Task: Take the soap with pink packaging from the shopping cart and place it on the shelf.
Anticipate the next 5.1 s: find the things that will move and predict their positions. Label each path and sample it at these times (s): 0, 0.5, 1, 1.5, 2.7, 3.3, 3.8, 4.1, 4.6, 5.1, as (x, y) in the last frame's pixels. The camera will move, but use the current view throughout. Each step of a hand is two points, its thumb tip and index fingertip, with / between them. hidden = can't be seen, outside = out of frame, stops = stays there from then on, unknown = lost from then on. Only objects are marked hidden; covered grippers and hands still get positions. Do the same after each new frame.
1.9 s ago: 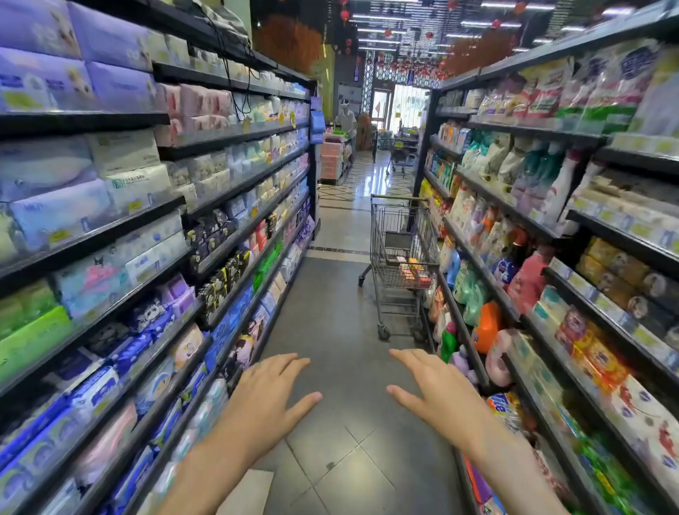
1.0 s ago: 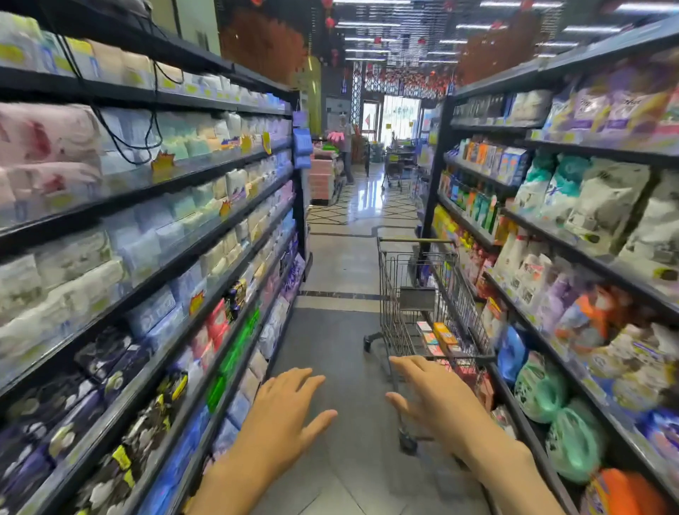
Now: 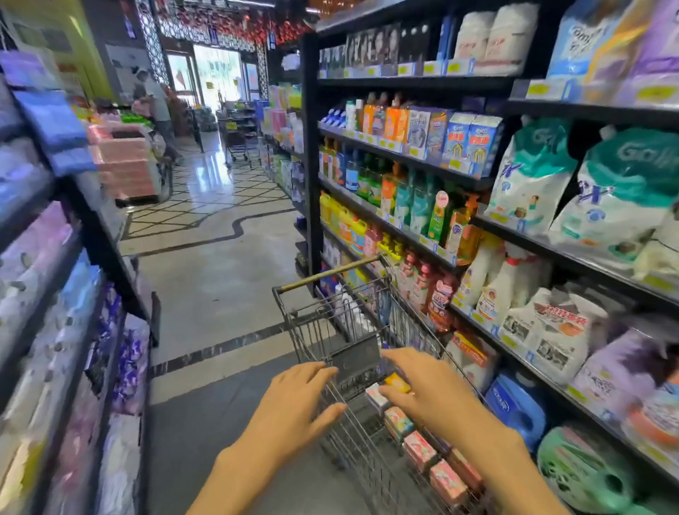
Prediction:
pink and white soap box: (420, 448) (420, 448) (420, 448) (420, 448) (414, 426) (439, 391) (589, 397) outside hidden hidden
pink and yellow soap box: (448, 481) (448, 481) (448, 481) (448, 481) (445, 478) (468, 431) outside outside hidden hidden
left hand: (349, 401)/(340, 364) (422, 316)/(426, 306) (429, 384)/(439, 381) (410, 440)/(423, 432) (407, 426)/(411, 415) (432, 387)/(436, 381) (562, 374)/(587, 377) outside unknown
right hand: (381, 382)/(380, 344) (447, 316)/(457, 296) (458, 382)/(472, 384) (440, 436)/(450, 434) (440, 475)/(450, 486) (468, 434)/(477, 431) outside unknown

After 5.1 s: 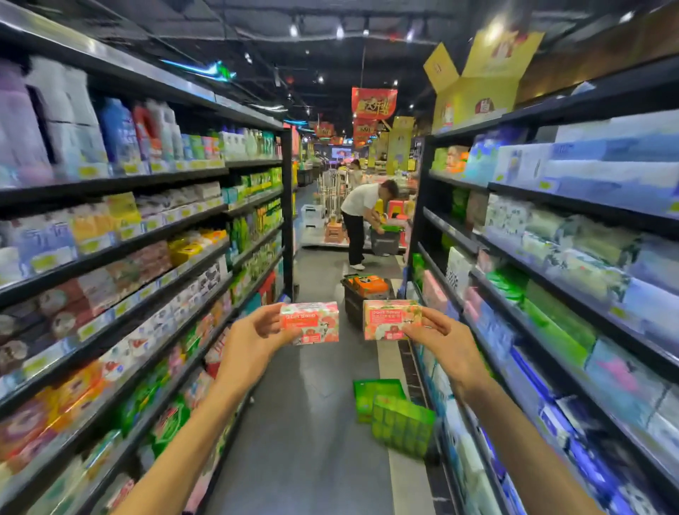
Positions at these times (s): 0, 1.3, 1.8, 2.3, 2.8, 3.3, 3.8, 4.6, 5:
pink and white soap box: (310, 323) (229, 227) (182, 243) (165, 261) (159, 268) (158, 270) (157, 270) (159, 268) (167, 258)
pink and yellow soap box: (392, 320) (259, 217) (205, 230) (190, 239) (189, 241) (180, 244) (177, 250) (176, 258) (186, 248)
left hand: (300, 333)/(289, 306) (227, 229)/(218, 222) (179, 249)/(166, 244) (163, 263)/(139, 268) (153, 273)/(141, 278) (151, 274)/(139, 279) (149, 274)/(137, 279) (152, 272)/(139, 277) (165, 272)/(149, 273)
right hand: (406, 330)/(408, 311) (265, 218)/(263, 214) (209, 231)/(205, 228) (195, 239)/(188, 237) (192, 240)/(187, 237) (182, 245)/(181, 241) (178, 249)/(176, 247) (178, 261)/(181, 253) (173, 267)/(164, 262)

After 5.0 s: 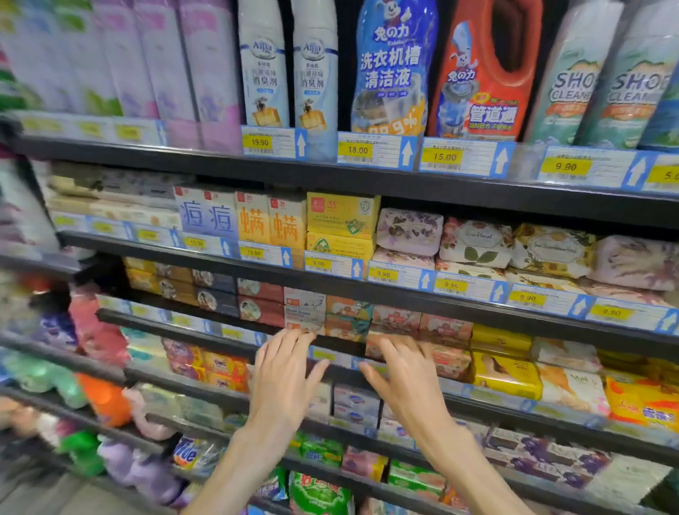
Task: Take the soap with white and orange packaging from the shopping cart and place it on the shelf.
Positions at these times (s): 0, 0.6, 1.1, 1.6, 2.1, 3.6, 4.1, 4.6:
left hand: (326, 360)/(312, 339) outside outside outside outside unknown
right hand: (363, 366)/(373, 346) outside outside outside outside outside outside outside

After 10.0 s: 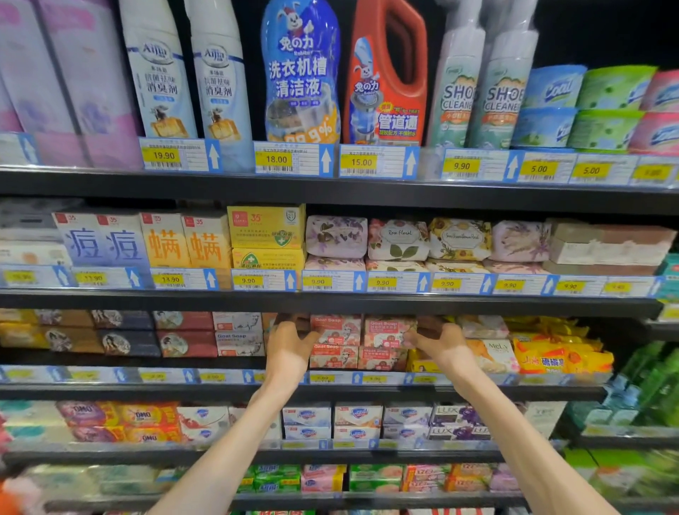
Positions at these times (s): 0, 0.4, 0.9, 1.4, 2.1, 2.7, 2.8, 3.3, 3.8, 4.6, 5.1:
left hand: (318, 330)/(311, 332) (319, 329)/(307, 335) (322, 332)/(306, 331) (153, 425)/(142, 396) unknown
right hand: (404, 331)/(415, 325) (401, 332)/(408, 332) (404, 332)/(417, 335) (239, 397)/(244, 368) unknown

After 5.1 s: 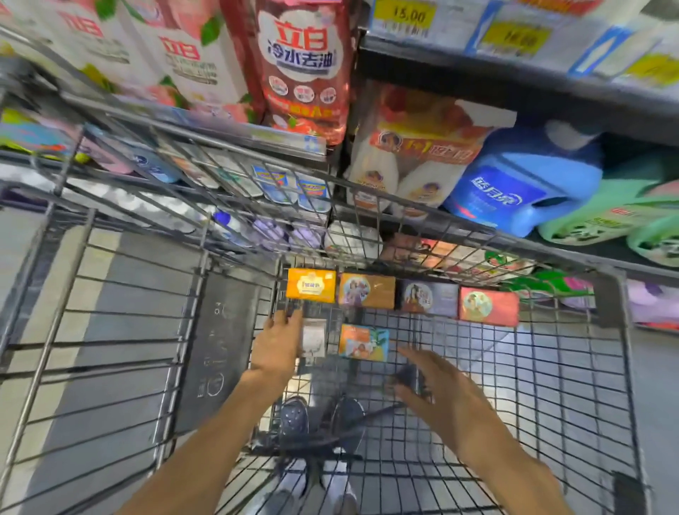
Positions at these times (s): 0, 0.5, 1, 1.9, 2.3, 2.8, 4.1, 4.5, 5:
white soap box: (311, 339) (301, 346) (292, 351) hidden hidden hidden hidden hidden hidden
orange and teal soap box: (364, 343) (367, 342) (364, 344) outside hidden hidden hidden hidden hidden
left hand: (284, 347)/(295, 313) (287, 361)/(283, 330) (287, 368)/(277, 337) unknown
right hand: (396, 381)/(397, 340) (374, 350)/(391, 329) (366, 351)/(380, 332) unknown

